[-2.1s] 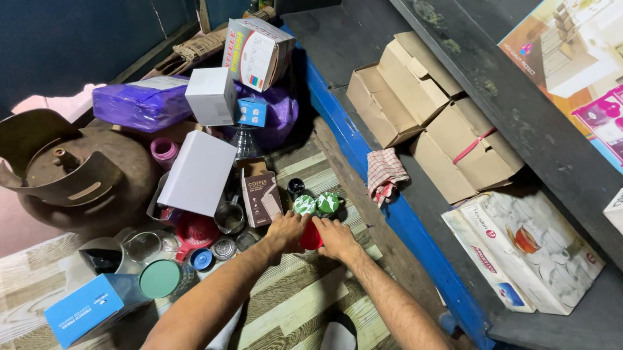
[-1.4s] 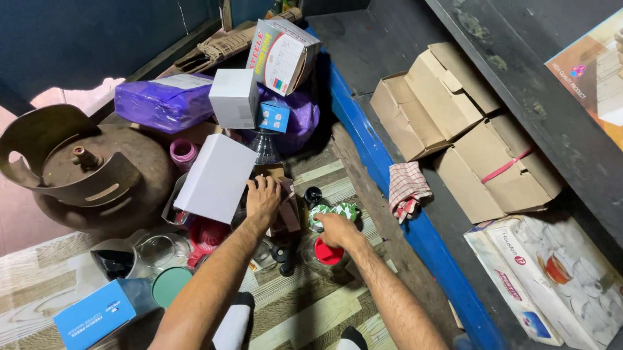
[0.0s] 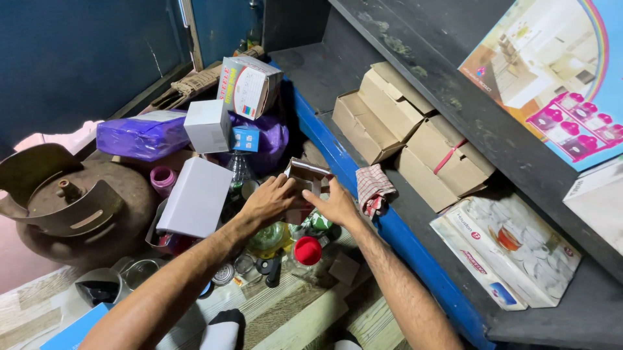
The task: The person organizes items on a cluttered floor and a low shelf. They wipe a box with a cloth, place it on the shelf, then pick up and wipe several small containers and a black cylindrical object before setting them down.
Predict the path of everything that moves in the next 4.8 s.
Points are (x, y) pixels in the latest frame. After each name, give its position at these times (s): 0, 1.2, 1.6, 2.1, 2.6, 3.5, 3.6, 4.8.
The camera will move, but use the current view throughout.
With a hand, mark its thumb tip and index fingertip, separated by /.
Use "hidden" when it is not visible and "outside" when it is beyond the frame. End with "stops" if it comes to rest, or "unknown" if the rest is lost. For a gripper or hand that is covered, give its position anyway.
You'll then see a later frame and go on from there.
brown coffee grinder box: (304, 192) (297, 243) (268, 251) (242, 279) (243, 308) (235, 312) (235, 313) (232, 306)
left hand: (285, 200)/(291, 193) (291, 262)/(269, 215) (276, 289)/(241, 229) (246, 316)/(216, 260) (244, 342)/(227, 287) (236, 344)/(220, 304) (238, 343)/(219, 308) (248, 334)/(221, 289)
right hand: (306, 194)/(323, 174) (325, 224)/(320, 211) (301, 233)/(293, 220) (270, 258)/(264, 246) (264, 286)/(258, 278) (256, 298)/(252, 289) (258, 296)/(252, 286) (251, 280)/(246, 251)

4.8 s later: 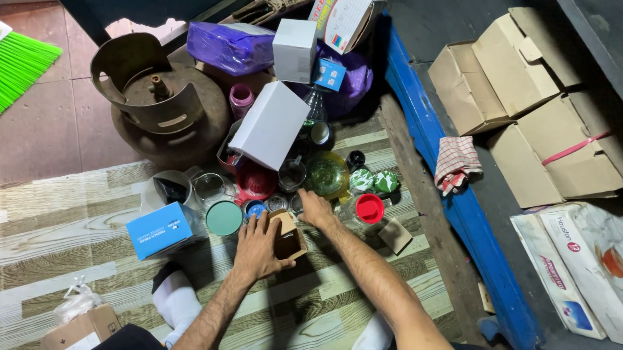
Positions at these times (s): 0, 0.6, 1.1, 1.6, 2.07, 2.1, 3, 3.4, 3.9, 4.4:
small clear glass grinder cup: (297, 204) (303, 204) (316, 207) (316, 206) (321, 187) (322, 186) (380, 175) (388, 168) (415, 173) (402, 196)
red and white checkered cloth: (457, 163) (457, 163) (457, 163) (457, 163) (457, 163) (457, 163) (452, 151) (450, 157) (449, 212) (402, 247)
left hand: (292, 267)/(275, 219) (290, 248)/(280, 212) (301, 233)/(290, 195) (318, 225)/(309, 194) (326, 205)/(314, 177) (327, 203)/(315, 176) (388, 193)/(368, 167) (397, 186)/(376, 159) (418, 190)/(412, 165) (400, 185)/(402, 194)
right hand: (300, 219)/(301, 190) (301, 217)/(307, 191) (313, 216)/(323, 193) (317, 213)/(319, 191) (351, 178)/(355, 159) (355, 176)/(359, 157) (442, 167)/(449, 158) (464, 145)/(463, 144) (451, 194)/(450, 166) (415, 241)/(406, 208)

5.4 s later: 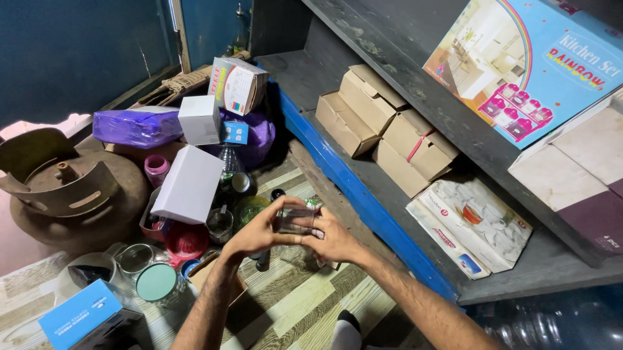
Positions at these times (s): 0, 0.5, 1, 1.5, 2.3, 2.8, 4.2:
small clear glass grinder cup: (296, 221) (277, 207) (278, 210) (277, 212) (258, 214) (259, 224) (241, 236)
red and white checkered cloth: (316, 238) (296, 210) (295, 213) (294, 228) (274, 226) (271, 243) (257, 252)
left hand: (299, 241)/(302, 207) (258, 189)/(269, 205) (255, 193)/(276, 207) (264, 207)/(271, 196) (232, 198)/(256, 198) (266, 225)/(260, 213) (231, 260)/(245, 219)
right hand: (304, 241)/(292, 222) (309, 229)/(302, 190) (303, 213)/(300, 202) (295, 217)/(298, 204) (286, 244)/(274, 218) (290, 246)/(272, 221) (269, 262)/(254, 243)

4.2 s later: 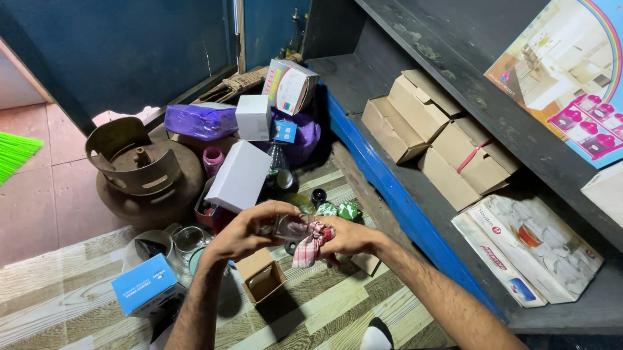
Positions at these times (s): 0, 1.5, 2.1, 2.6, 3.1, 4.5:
small clear glass grinder cup: (291, 227) (325, 206) (336, 219) (313, 220) (338, 239) (364, 232)
red and white checkered cloth: (311, 243) (346, 201) (349, 202) (343, 236) (392, 217) (420, 202)
left hand: (282, 249)/(298, 211) (335, 218)/(333, 201) (355, 228)/(333, 202) (333, 222)/(315, 212) (355, 244)/(342, 235) (381, 245)/(365, 229)
right hand: (316, 255)/(301, 236) (342, 206)/(353, 188) (351, 209)/(343, 208) (345, 240)/(348, 223) (397, 227)/(397, 213) (403, 229)/(409, 207)

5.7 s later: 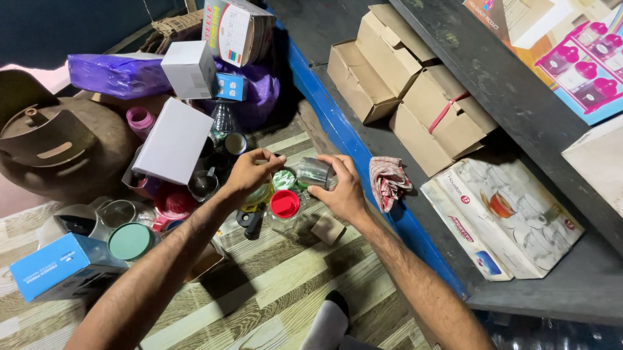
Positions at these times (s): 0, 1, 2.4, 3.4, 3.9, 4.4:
small clear glass grinder cup: (314, 172) (321, 159) (298, 137) (257, 180) (261, 193) (254, 185)
black cylindrical grinder body: hidden (277, 162) (255, 145) (222, 163) (224, 172) (211, 173)
left hand: (282, 159)/(275, 168) (283, 172)/(277, 152) (229, 126)/(259, 139) (190, 157)/(229, 154) (202, 168)/(229, 160) (212, 183)/(224, 159)
right hand: (311, 190)/(319, 159) (317, 172)/(325, 149) (290, 154)/(306, 119) (243, 201)/(263, 161) (241, 211)/(260, 171) (237, 208)/(256, 166)

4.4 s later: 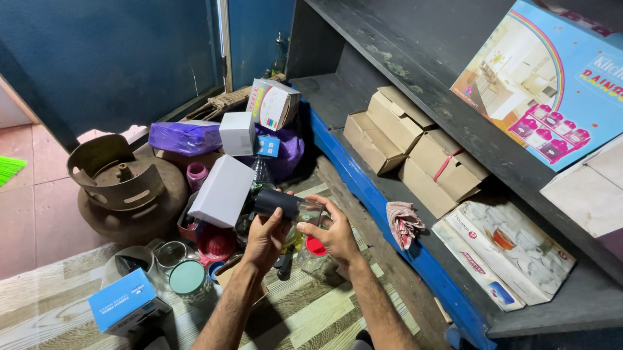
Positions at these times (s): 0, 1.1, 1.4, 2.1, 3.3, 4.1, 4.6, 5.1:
small clear glass grinder cup: (310, 211) (301, 216) (294, 216) (231, 232) (228, 271) (230, 273) (239, 275) hidden
black cylindrical grinder body: (276, 203) (268, 205) (261, 206) (214, 207) (228, 245) (229, 247) (242, 247) (265, 244)
black grinder lid with crank handle: (283, 265) (283, 265) (283, 265) (283, 265) (276, 258) (277, 256) (274, 254) (282, 245)
left hand: (278, 209)/(281, 195) (270, 212)/(273, 201) (262, 213)/(266, 203) (216, 205)/(226, 207) (240, 242)/(227, 246) (240, 245)/(228, 250) (252, 247)/(240, 250) (276, 246)/(263, 244)
right hand: (300, 226)/(308, 198) (289, 209)/(294, 216) (280, 213)/(288, 211) (268, 215)/(271, 213) (283, 263)/(278, 260) (276, 261)/(276, 252) (281, 253)/(281, 245) (294, 241)/(293, 230)

